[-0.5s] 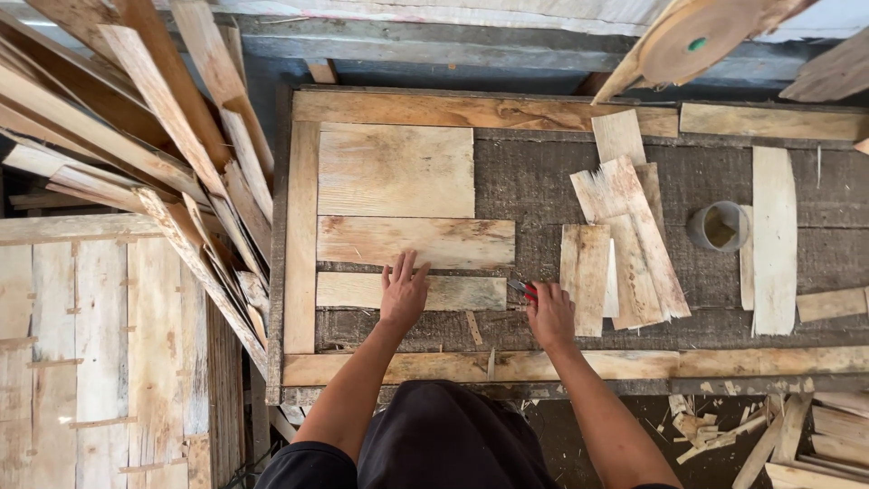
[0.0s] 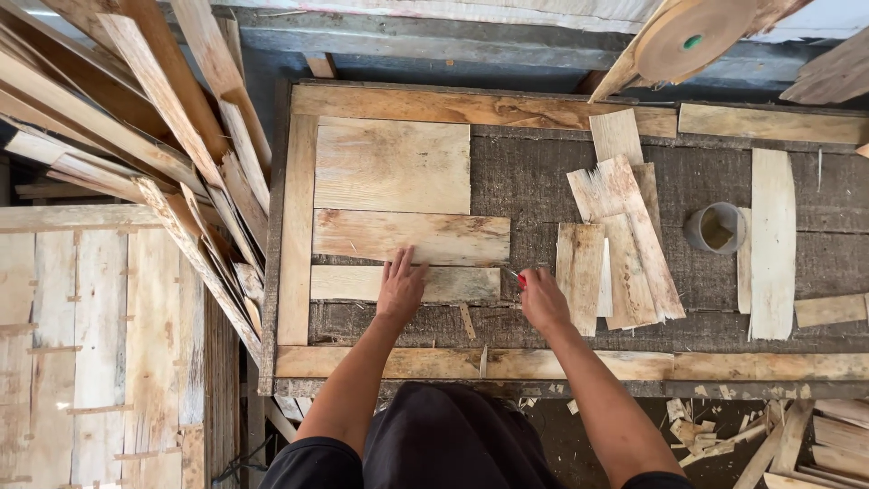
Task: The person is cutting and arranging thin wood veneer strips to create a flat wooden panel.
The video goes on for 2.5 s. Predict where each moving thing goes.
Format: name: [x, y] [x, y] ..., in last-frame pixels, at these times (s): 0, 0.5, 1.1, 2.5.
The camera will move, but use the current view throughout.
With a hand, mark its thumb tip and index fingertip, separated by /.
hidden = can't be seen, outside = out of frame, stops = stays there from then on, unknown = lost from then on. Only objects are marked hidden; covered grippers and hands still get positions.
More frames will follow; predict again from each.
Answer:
red-handled utility knife: [520, 280] [469, 259] [450, 257] hidden
right hand: [525, 291]/[525, 277] [480, 261]/[472, 255] [459, 262]/[449, 252] [467, 261]/[443, 247]

